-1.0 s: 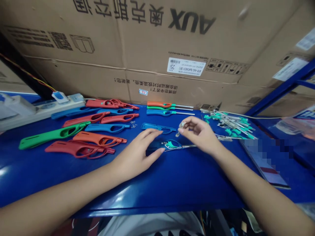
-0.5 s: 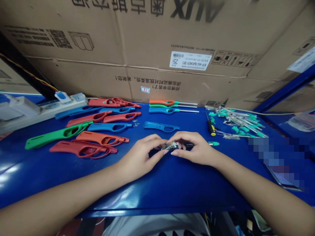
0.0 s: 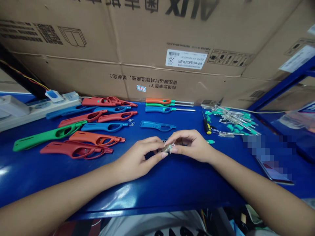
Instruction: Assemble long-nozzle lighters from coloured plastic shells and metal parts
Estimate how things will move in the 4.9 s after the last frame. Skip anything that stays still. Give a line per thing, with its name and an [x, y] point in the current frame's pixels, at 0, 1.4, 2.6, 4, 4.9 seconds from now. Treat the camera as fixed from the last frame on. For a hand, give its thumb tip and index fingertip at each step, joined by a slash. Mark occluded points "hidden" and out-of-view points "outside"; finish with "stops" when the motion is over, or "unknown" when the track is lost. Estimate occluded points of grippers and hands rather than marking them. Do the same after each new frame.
clear plastic gas tank: [166, 149] [157, 140] [160, 142] stops
left hand: [167, 155]/[171, 155] [159, 144]/[161, 143] [161, 144]/[165, 142] stops
right hand: [170, 151]/[166, 146] [168, 136]/[172, 138] [170, 142]/[170, 143] [170, 143]/[171, 145] [168, 144]/[170, 145]

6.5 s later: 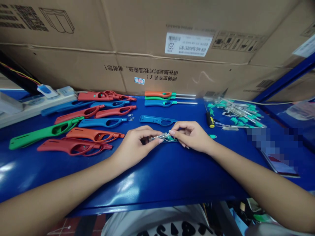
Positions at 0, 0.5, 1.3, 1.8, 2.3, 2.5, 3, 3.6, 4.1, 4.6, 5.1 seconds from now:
clear plastic gas tank: [159, 137] [158, 135] [156, 140] [156, 140] [156, 141] [159, 143] [165, 148] [166, 148] [166, 147] [163, 146] [161, 144]
blue lighter shell with green trigger and nozzle: [168, 139] [168, 139] [165, 138] [165, 138] [165, 138] [168, 139] [174, 144] [175, 144] [174, 143] [172, 142] [172, 141]
left hand: [162, 140]/[165, 136] [160, 138]/[162, 132] [154, 139]/[158, 137] [153, 139]/[157, 138] [154, 141]/[158, 139] [155, 142]/[160, 141] [160, 149]/[166, 147] [161, 148]/[165, 147] [161, 148]/[167, 150] [159, 146]/[164, 145] [160, 148]/[168, 142]
right hand: [168, 133]/[172, 136] [170, 130]/[171, 135] [169, 140]/[166, 136] [170, 138]/[166, 136] [168, 139]/[167, 136] [171, 141]/[171, 138] [178, 147]/[176, 144] [179, 146]/[178, 146] [178, 145]/[175, 144] [179, 143]/[173, 140] [184, 144]/[178, 141]

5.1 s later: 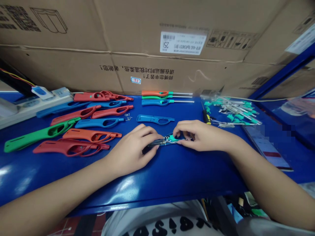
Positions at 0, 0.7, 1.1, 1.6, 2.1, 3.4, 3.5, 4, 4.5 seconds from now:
left hand: [157, 146]/[165, 140] [161, 152]/[172, 143] [159, 150]/[171, 145] [159, 149]/[170, 143] [158, 149]/[170, 143] [159, 150]/[170, 143] [159, 150]/[170, 143] [160, 151]/[168, 143] [158, 147]/[169, 143]
right hand: [181, 142]/[175, 139] [178, 139]/[175, 144] [177, 140]/[174, 144] [173, 141]/[174, 143] [171, 141]/[174, 142] [176, 143]/[173, 143] [176, 143]/[173, 143] [171, 141]/[173, 143] [172, 143]/[171, 141]

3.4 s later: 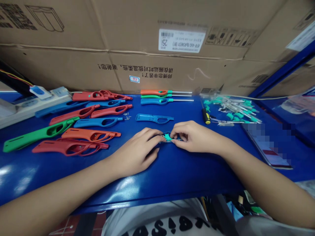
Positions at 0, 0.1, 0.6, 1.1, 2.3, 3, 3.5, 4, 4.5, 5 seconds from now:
right hand: [175, 142]/[172, 142] [175, 142]/[172, 142] [170, 140]/[172, 141] [171, 142]/[170, 140] [181, 139]/[178, 142] [174, 144]/[168, 144] [173, 146]/[172, 149] unknown

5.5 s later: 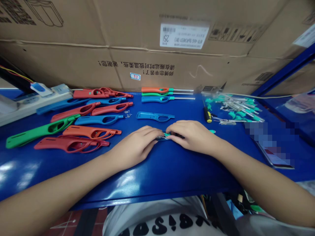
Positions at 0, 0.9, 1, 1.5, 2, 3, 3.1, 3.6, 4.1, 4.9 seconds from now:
left hand: [156, 142]/[166, 138] [156, 138]/[158, 137] [156, 138]/[158, 137] [156, 138]/[159, 138] [156, 139]/[158, 138] [154, 140]/[158, 139] [153, 140]/[157, 139] [157, 144]/[167, 140] [158, 147]/[169, 140] [158, 146]/[170, 140]
right hand: [169, 137]/[167, 136] [170, 137]/[167, 136] [170, 137]/[167, 137] [170, 139]/[167, 139] [169, 139]/[166, 138] [172, 138]/[166, 139] [172, 138]/[166, 139] [173, 139]/[169, 139] [176, 140]/[173, 141] [178, 134]/[171, 134]

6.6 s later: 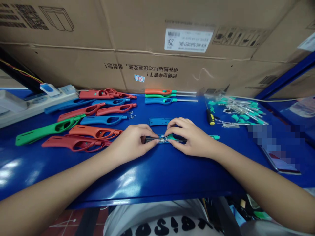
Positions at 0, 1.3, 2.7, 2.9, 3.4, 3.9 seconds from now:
clear plastic gas tank: [158, 141] [162, 137] [158, 150] stops
right hand: [170, 141]/[166, 138] [169, 136]/[168, 139] [170, 142]/[172, 144] [171, 143]/[173, 145] [171, 135]/[171, 138] [170, 133]/[170, 135]

